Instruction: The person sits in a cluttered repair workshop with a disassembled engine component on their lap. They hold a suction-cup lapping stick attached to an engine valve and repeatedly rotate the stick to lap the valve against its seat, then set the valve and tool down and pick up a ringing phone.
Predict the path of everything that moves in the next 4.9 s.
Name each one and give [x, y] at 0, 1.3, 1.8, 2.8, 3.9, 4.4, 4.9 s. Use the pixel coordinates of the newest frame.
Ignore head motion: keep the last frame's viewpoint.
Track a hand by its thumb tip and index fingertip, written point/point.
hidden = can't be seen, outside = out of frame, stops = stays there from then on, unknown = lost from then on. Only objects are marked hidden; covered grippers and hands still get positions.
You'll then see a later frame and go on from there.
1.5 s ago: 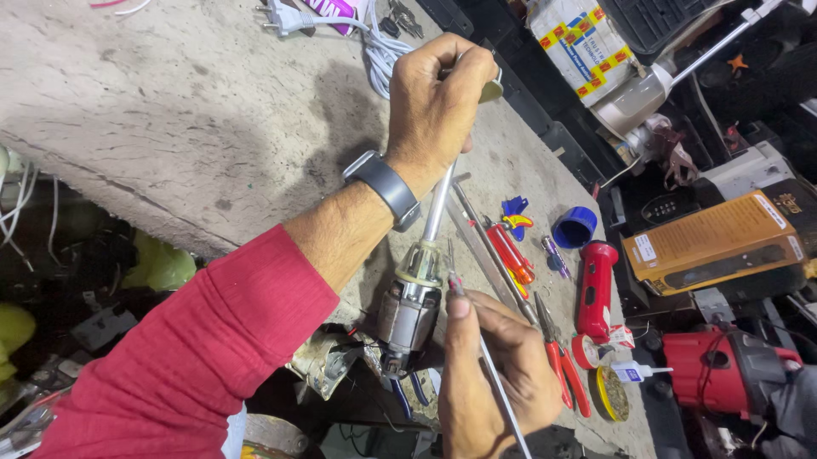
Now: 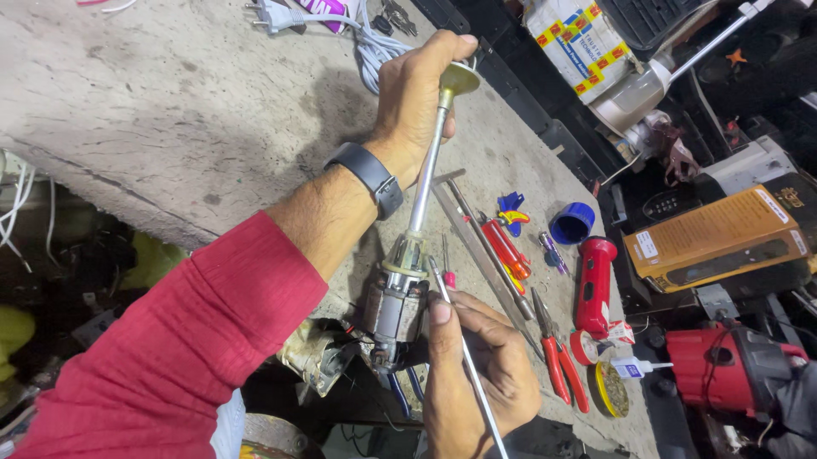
right hand: [442, 313]/[454, 316] outside outside outside outside outside outside

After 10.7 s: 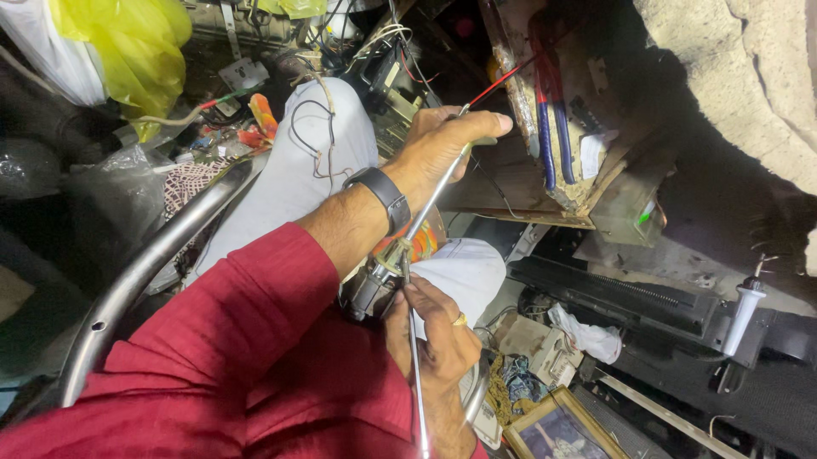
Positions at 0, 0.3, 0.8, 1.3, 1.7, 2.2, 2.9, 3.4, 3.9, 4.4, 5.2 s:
left hand: [500, 121]/[488, 140] [497, 117]/[483, 138] [496, 117]/[481, 137] [499, 119]/[481, 139] [501, 123]/[487, 142] [499, 122]/[482, 142] [506, 131]/[491, 149] [499, 123]/[484, 141] [502, 122]/[487, 130] [493, 114]/[479, 121] [489, 116]/[481, 121]
right hand: [401, 292]/[411, 291] [400, 292]/[410, 293] [411, 301]/[420, 297] [413, 300]/[419, 295] [422, 298]/[427, 294] [437, 304]/[445, 301] [405, 297]/[416, 298] [415, 306]/[425, 303] [415, 306]/[427, 303] [413, 296]/[423, 296] [413, 297]/[425, 300]

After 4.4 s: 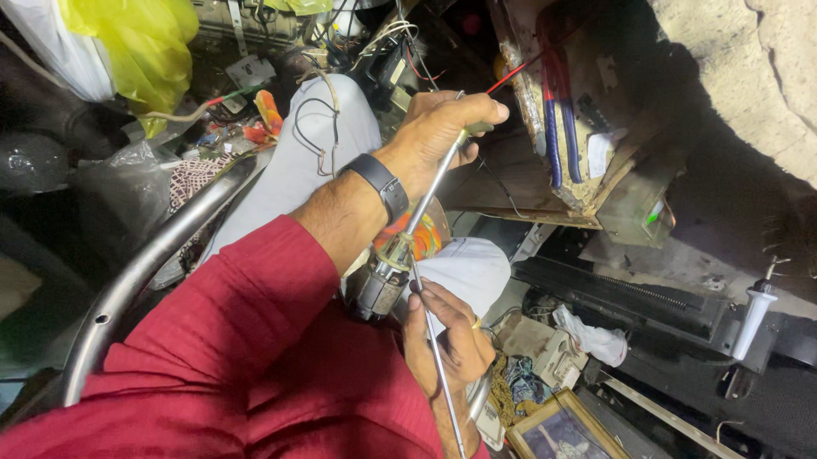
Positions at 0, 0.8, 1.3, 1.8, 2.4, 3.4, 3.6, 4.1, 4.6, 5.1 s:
right hand: [416, 294]/[426, 294] [416, 295]/[428, 298] [407, 290]/[417, 294] [432, 260]/[443, 251] [455, 287]/[450, 265] [410, 296]/[424, 292] stops

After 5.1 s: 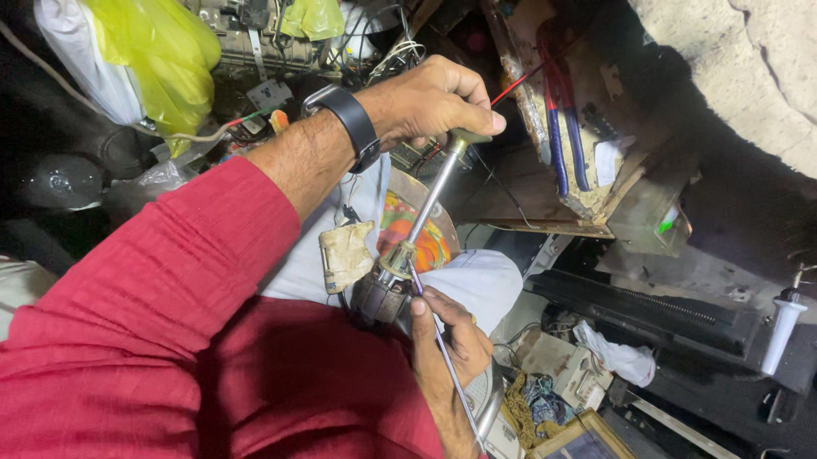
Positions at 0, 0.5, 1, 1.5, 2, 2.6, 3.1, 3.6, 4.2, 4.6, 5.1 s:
left hand: [501, 125]/[479, 128] [492, 119]/[470, 124] [500, 122]/[476, 122] [432, 115]/[422, 127] [479, 151]/[468, 160] [476, 148]/[455, 159] [470, 149]/[465, 159] [470, 154]/[462, 158] [465, 156]/[456, 159] stops
right hand: [417, 304]/[427, 298] [435, 305]/[441, 298] [445, 305]/[446, 291] [453, 303]/[448, 282] [484, 301]/[479, 282] [444, 310]/[447, 301] [443, 308]/[454, 308] [432, 306]/[445, 313] [423, 302]/[432, 308] stops

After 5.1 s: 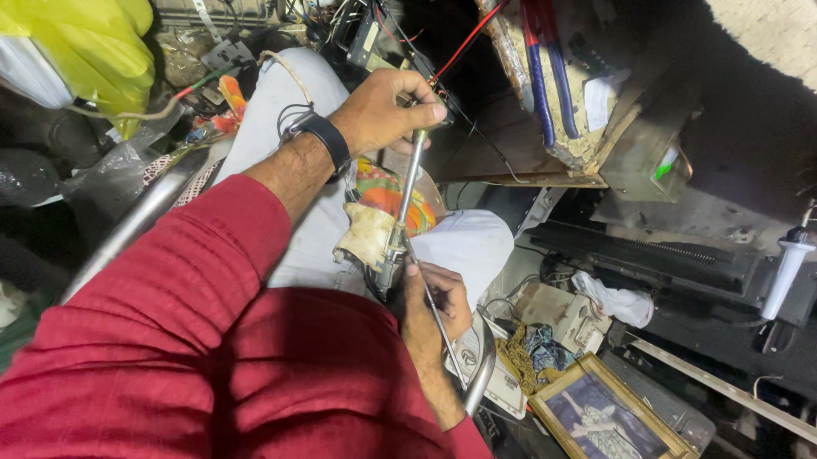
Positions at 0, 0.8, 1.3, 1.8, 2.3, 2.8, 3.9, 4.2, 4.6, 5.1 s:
left hand: [441, 113]/[430, 116] [452, 113]/[437, 114] [440, 111]/[440, 111] [435, 110]/[439, 111] [431, 104]/[438, 108] [428, 106]/[443, 112] [417, 104]/[422, 113] [418, 101]/[428, 107] [419, 103]/[429, 110] [425, 103]/[431, 113]

